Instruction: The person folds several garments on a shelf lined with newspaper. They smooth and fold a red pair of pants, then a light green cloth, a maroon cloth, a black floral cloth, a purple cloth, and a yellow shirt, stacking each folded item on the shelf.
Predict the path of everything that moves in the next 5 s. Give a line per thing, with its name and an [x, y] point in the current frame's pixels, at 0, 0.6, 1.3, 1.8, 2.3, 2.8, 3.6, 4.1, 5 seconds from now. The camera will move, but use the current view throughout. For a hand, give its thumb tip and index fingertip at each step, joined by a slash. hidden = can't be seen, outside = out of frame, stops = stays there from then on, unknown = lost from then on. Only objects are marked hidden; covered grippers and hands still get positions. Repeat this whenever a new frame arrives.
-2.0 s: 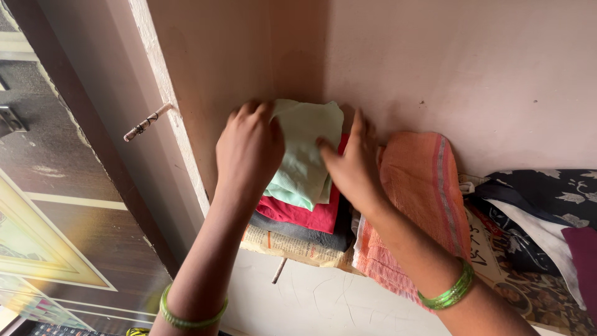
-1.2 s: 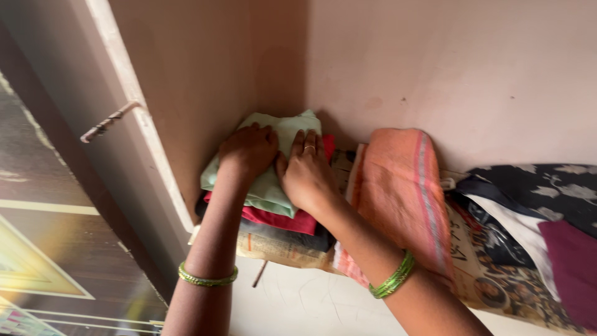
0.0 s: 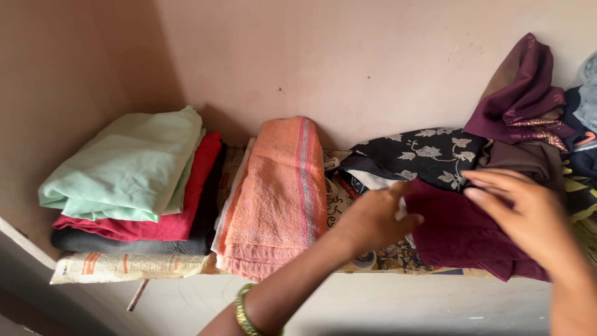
maroon cloth: [462, 229] [480, 234] [426, 199] [242, 131] [151, 121] [136, 147] [166, 149] [149, 150] [141, 148]
left hand: [419, 219]/[404, 191] [455, 234]/[455, 191] [367, 160]/[384, 101] [226, 138]/[215, 101] [135, 117]/[127, 95] [110, 93]/[109, 96] [193, 141]/[172, 116] [188, 135]/[176, 122] [257, 153]/[231, 135]
right hand: [470, 194]/[467, 173] [493, 225]/[487, 204] [437, 191]/[433, 176] [254, 99]/[252, 100] [147, 133]/[164, 100] [145, 130]/[166, 104] [157, 250]/[154, 204] [210, 242]/[201, 193] [260, 211]/[268, 173]

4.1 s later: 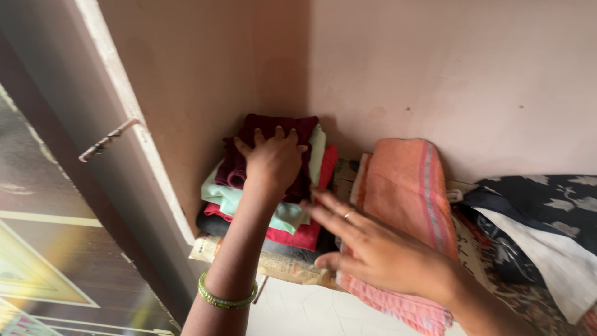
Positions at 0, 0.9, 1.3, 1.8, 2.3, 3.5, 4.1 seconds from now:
black floral cloth: [541, 224] [541, 224] [541, 224] [556, 236] [541, 230] [523, 220] [513, 217]
left hand: [303, 146]/[290, 131] [372, 178]/[349, 155] [496, 245]/[514, 212] [494, 212]/[513, 198] [490, 188]/[501, 187] [508, 196]/[476, 159] [464, 186]/[488, 148]
right hand: [324, 264]/[312, 208] [367, 239]/[379, 201] [412, 329]/[410, 271] outside/[590, 224] outside/[552, 228] [510, 229]/[498, 210] [580, 211]/[567, 197]

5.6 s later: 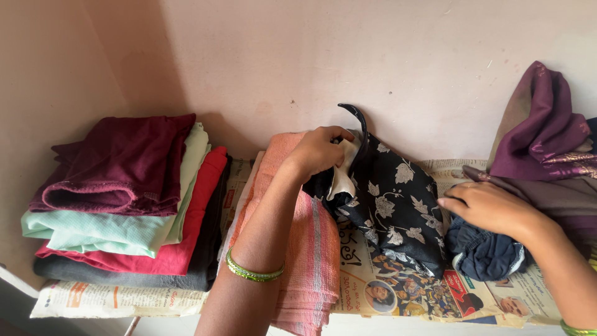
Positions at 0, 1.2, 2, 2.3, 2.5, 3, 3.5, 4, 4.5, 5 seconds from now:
black floral cloth: [387, 196] [387, 203] [378, 193] [385, 187] [430, 176] [478, 184] [494, 201] [488, 195] [438, 144] [435, 211]
left hand: [334, 160]/[353, 140] [340, 138]/[322, 142] [344, 151]/[331, 158] [349, 145]/[334, 155] [347, 178]/[334, 153] [342, 183]/[339, 146] [387, 240]/[402, 180] [334, 197]/[344, 178] [280, 142]/[294, 117] [263, 216]/[286, 189]
right hand: [446, 204]/[453, 202] [460, 224]/[444, 213] [363, 218]/[360, 206] [416, 172]/[406, 188] [474, 156]/[463, 159] [593, 176]/[572, 159] outside/[590, 186] [565, 182]/[568, 165] [552, 161]/[564, 154] [548, 229]/[557, 217]

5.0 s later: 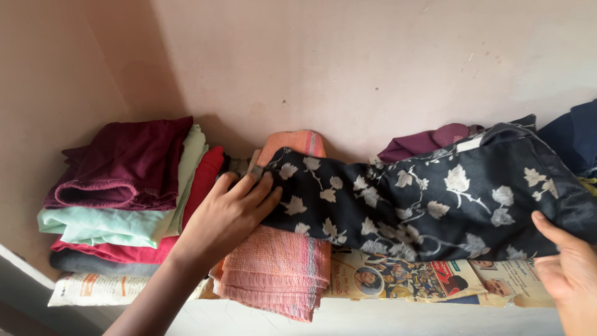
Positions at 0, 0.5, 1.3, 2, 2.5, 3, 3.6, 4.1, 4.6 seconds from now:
black floral cloth: [420, 201] [424, 208] [407, 213] [404, 210] [396, 212] [402, 204] [398, 212] [401, 213] [444, 205]
left hand: [256, 209]/[277, 184] [277, 196]/[300, 164] [335, 212]/[324, 176] [337, 214]/[320, 175] [314, 188]/[295, 168] [287, 215]/[230, 188] [299, 241]/[256, 208] [304, 220]/[282, 190] [358, 234]/[379, 198]
right hand: [535, 216]/[543, 205] outside/[575, 156] [420, 212]/[421, 190] [470, 170]/[472, 170] [401, 198]/[400, 177] [331, 258]/[323, 213] [333, 258]/[325, 214] [336, 261]/[326, 216] [347, 277]/[344, 240]

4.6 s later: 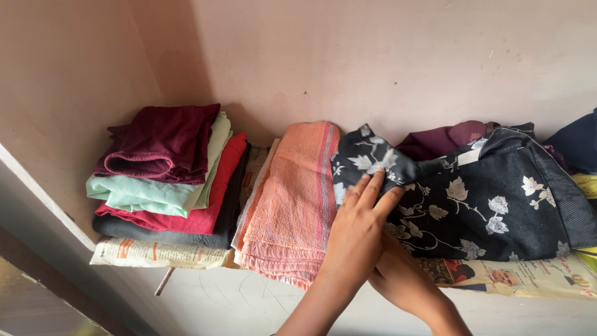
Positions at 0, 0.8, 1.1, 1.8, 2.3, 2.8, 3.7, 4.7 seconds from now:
black floral cloth: [457, 196] [471, 199] [471, 200] [479, 197] [509, 185] [508, 192] [495, 192] [373, 193]
left hand: [371, 218]/[394, 185] [357, 225]/[351, 179] [351, 226]/[332, 188] [410, 204]/[383, 164] [502, 257]/[516, 224] [468, 192]/[430, 185] [462, 176]/[461, 157] [338, 170]/[342, 161]
right hand: [358, 261]/[357, 226] [389, 233]/[382, 188] [402, 229]/[393, 202] [418, 227]/[405, 209] [534, 216]/[500, 206] [543, 215]/[526, 201] [546, 220]/[520, 203] [477, 191]/[413, 184]

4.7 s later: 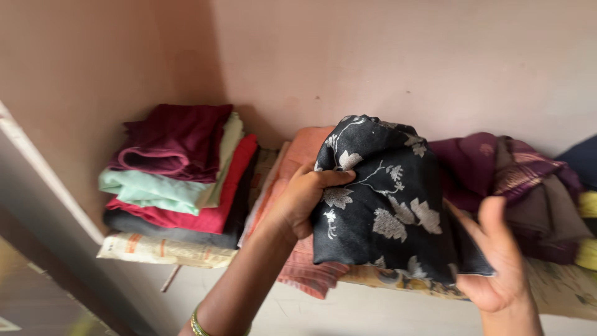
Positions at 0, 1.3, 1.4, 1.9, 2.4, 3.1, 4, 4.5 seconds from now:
black floral cloth: [384, 198] [183, 111] [181, 111] [200, 121] [192, 129] [198, 141] [197, 137] [186, 131]
left hand: [351, 174]/[355, 166] [142, 97]/[143, 90] [142, 91]/[142, 84] [204, 112]/[193, 97] [206, 127]/[182, 95] [193, 122]/[185, 105] [194, 123]/[174, 114] [191, 128]/[177, 117]
right hand: [489, 200]/[424, 191] [195, 116]/[207, 107] [192, 115]/[205, 103] [214, 127]/[225, 119] [157, 101]/[172, 97] [182, 96]/[204, 104] [222, 116]/[246, 109] [169, 121]/[180, 100]

